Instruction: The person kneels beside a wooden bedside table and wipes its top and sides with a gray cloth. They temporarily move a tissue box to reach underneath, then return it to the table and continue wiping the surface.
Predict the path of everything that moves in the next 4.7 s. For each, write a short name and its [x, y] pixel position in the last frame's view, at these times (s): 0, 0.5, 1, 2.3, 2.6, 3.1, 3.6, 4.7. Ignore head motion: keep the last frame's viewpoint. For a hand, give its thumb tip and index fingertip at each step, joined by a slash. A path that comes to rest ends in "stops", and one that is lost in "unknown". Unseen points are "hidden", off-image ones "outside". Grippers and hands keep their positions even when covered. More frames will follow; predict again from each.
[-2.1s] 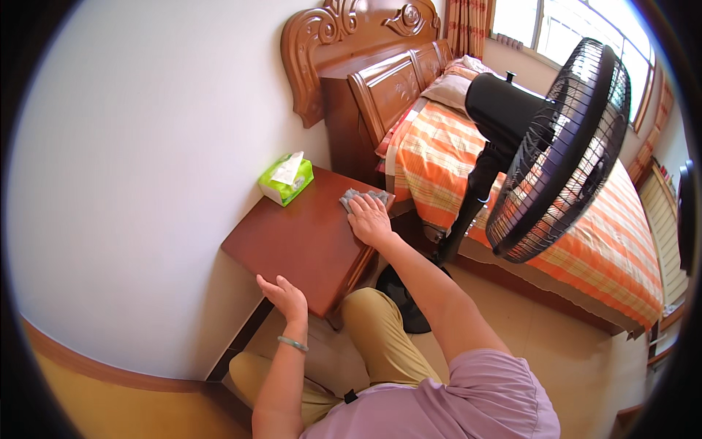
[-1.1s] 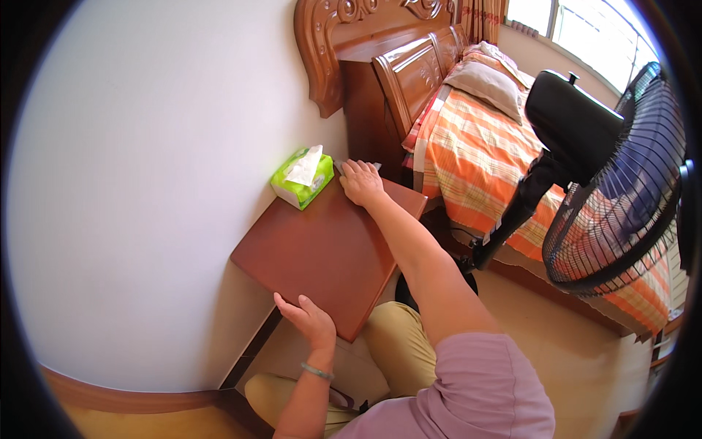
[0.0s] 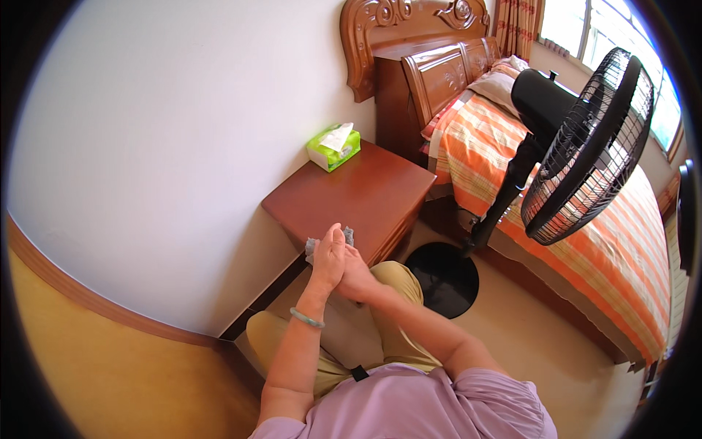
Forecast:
gray cloth: [329, 244] [311, 217] [299, 181] [298, 197] [342, 197] [383, 159] [367, 224] [421, 172]
left hand: [335, 233]/[334, 227] [313, 213]/[308, 203] [311, 172]/[309, 172] [312, 201]/[310, 189] [352, 205]/[354, 189] [400, 162]/[396, 153] [376, 236]/[383, 218] [444, 182]/[441, 173]
right hand: [325, 271]/[320, 253] [403, 178]/[413, 164] [403, 179]/[413, 165] [403, 178]/[411, 165] [409, 175]/[415, 166] [416, 172]/[421, 162] [412, 169]/[419, 160] [410, 261]/[414, 243]

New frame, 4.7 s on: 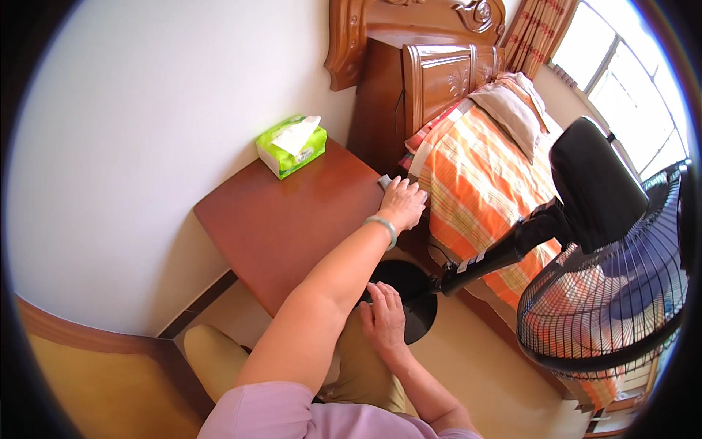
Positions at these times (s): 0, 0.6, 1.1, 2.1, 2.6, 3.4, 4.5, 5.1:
gray cloth: [395, 188] [353, 182] [267, 263] [344, 162] [375, 219] [251, 276] [246, 178] [246, 263]
left hand: [420, 206]/[419, 193] [361, 190]/[363, 174] [272, 276]/[276, 252] [360, 167]/[357, 152] [383, 245]/[389, 219] [247, 291]/[247, 269] [249, 190]/[249, 172] [251, 280]/[247, 256]
right hand: [364, 304]/[372, 285] [357, 299]/[359, 288] [351, 301]/[354, 293] [352, 305]/[356, 299] [348, 302]/[350, 298] [352, 300]/[357, 301] [353, 304]/[355, 301] [362, 300]/[364, 297]

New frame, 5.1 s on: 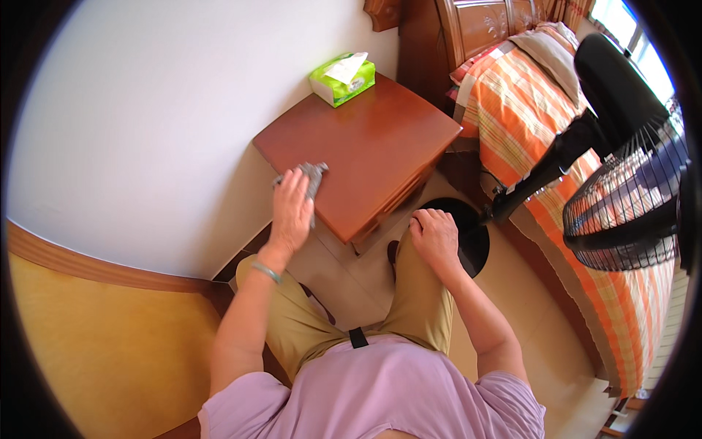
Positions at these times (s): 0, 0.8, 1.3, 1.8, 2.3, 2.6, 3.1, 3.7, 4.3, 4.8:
gray cloth: [305, 184] [390, 173] [442, 121] [409, 154] [313, 215] [343, 215] [286, 156] [280, 153] [358, 226] [309, 176]
left hand: [310, 200]/[306, 177] [398, 193]/[409, 166] [458, 138]/[464, 124] [429, 176]/[435, 155] [326, 231]/[310, 208] [347, 212]/[314, 209] [290, 151]/[276, 160] [281, 147]/[274, 160] [361, 221]/[336, 219] [310, 168]/[296, 178]
right hand: [416, 220]/[418, 217] [408, 226]/[412, 224] [416, 227]/[419, 226] [413, 222]/[415, 220] [411, 219]/[415, 218] [406, 219]/[409, 204] [382, 206]/[391, 175] stops

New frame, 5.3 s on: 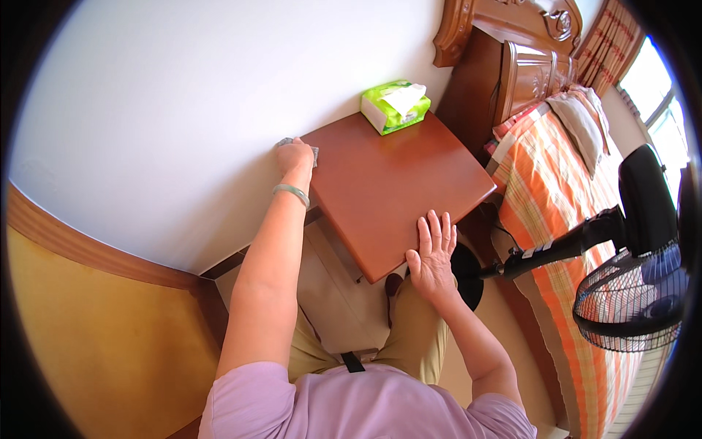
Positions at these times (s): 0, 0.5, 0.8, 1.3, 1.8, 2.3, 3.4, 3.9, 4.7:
gray cloth: [298, 150] [327, 224] [324, 283] [353, 294] [370, 287] [365, 291] [400, 310] [415, 256] [394, 206]
left hand: [296, 137]/[299, 148] [321, 210]/[325, 207] [292, 260]/[337, 247] [327, 270]/[371, 270] [353, 284]/[370, 276] [334, 272]/[372, 264] [387, 322]/[385, 297] [352, 263]/[338, 250] [340, 185]/[324, 165]
right hand: [408, 252]/[422, 221] [406, 245]/[421, 217] [405, 247]/[421, 220] [383, 322]/[382, 306] [373, 333]/[374, 317] [381, 335]/[380, 323] [447, 266]/[442, 266] [490, 208]/[491, 207] [412, 176]/[422, 142]

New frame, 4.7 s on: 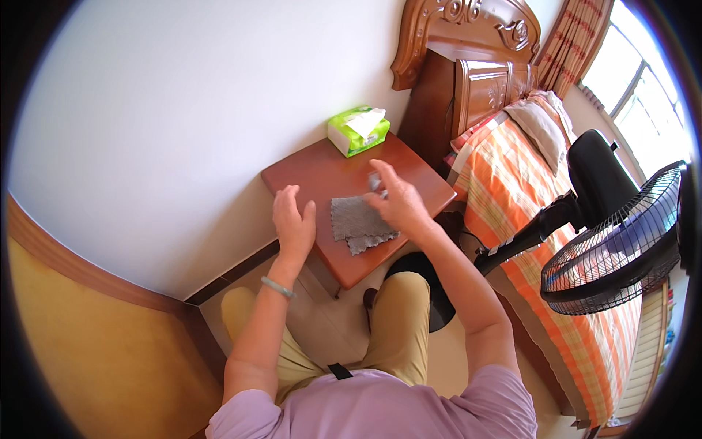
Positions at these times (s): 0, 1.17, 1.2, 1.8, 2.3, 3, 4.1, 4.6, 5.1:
gray cloth: [362, 219] [434, 176] [429, 171] [422, 168] [432, 202] [386, 244] [373, 264] [394, 256] [418, 240]
left hand: [312, 205]/[297, 187] [299, 197]/[283, 183] [298, 199]/[282, 184] [299, 198]/[285, 182] [301, 188]/[286, 177] stops
right hand: [376, 192]/[383, 160] [416, 162]/[425, 154] [412, 157]/[419, 152] [405, 150]/[410, 152] [424, 203]/[443, 200] [385, 239]/[407, 239] [374, 258]/[371, 251] [413, 247]/[410, 243] [414, 232]/[413, 228]

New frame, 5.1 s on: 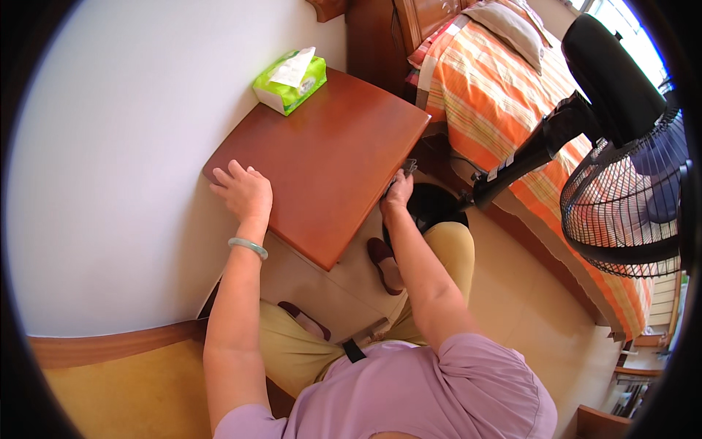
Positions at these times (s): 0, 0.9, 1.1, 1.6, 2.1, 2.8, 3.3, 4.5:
gray cloth: [403, 176] [320, 291] [368, 249] [383, 141] [404, 159] [362, 215] [385, 216] [337, 80]
right hand: [396, 167]/[394, 164] [326, 277]/[323, 272] [368, 244]/[367, 227] [368, 156]/[375, 137] [414, 150]/[407, 146] [368, 208]/[366, 205] [384, 221]/[379, 205] [333, 74]/[328, 72]

